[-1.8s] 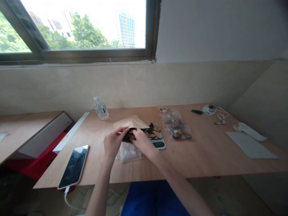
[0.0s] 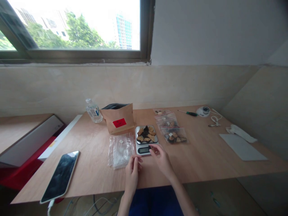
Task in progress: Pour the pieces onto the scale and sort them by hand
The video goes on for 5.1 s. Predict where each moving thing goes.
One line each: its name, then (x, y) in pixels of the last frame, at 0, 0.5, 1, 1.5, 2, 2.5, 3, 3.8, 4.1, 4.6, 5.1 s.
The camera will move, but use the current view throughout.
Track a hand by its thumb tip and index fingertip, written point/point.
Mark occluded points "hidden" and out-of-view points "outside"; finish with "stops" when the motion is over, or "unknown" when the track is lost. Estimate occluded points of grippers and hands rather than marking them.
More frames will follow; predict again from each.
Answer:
tan dried slice: hidden (151, 129) (153, 128) (167, 145) (166, 148) stops
left hand: (137, 158)/(141, 157) (142, 160)/(145, 162) (142, 161)/(146, 163) stops
right hand: (151, 149)/(150, 145) (155, 125)/(159, 128) (152, 127)/(156, 125) (164, 144)/(168, 145) (164, 130)/(162, 131) (153, 126)/(155, 124) (155, 124)/(153, 123) (173, 148)/(169, 149) (173, 148)/(169, 149) (171, 147)/(168, 145) (155, 128)/(151, 128)

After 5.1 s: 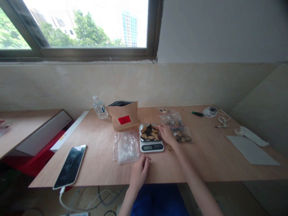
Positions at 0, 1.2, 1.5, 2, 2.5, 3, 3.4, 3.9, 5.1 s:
dark dried slice: (149, 128) (149, 128) (149, 128) (149, 128) (151, 126) (155, 122) (174, 146) hidden hidden
right hand: (159, 126)/(154, 126) (152, 139)/(152, 136) (148, 132)/(149, 133) (148, 132)/(149, 131) (151, 126)/(152, 124) (157, 119)/(156, 120) (175, 142)/(174, 143) (167, 149)/(164, 146) (170, 140)/(166, 138)

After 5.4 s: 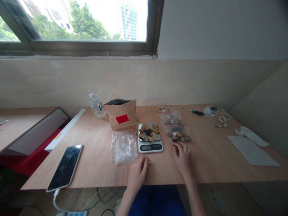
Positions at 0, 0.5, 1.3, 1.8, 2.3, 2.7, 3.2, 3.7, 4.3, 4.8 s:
brown oval dried slice: hidden hidden hidden hidden hidden (156, 131) (156, 131) (159, 132) (165, 140) (165, 140)
right hand: (175, 149)/(172, 145) (175, 148)/(174, 142) (167, 145)/(166, 140) (146, 127)/(147, 124) (155, 119)/(154, 119) (165, 145)/(164, 145) (160, 133)/(160, 132) (161, 132)/(162, 133) (170, 148)/(171, 144) (171, 149)/(169, 148)

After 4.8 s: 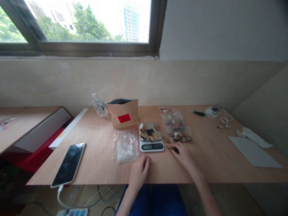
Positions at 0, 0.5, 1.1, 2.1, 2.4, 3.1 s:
dark dried slice: (176, 150) (152, 126) (159, 127) (157, 129) stops
left hand: (148, 159)/(151, 162) (147, 160)/(151, 162) (147, 159)/(151, 162) (147, 159)/(151, 162) (148, 159)/(151, 162) (125, 129)/(128, 127)
right hand: (172, 148)/(170, 148) (153, 125)/(151, 125) (157, 127)/(159, 125) (171, 141)/(168, 138) (171, 141)/(168, 138) (167, 142)/(166, 138)

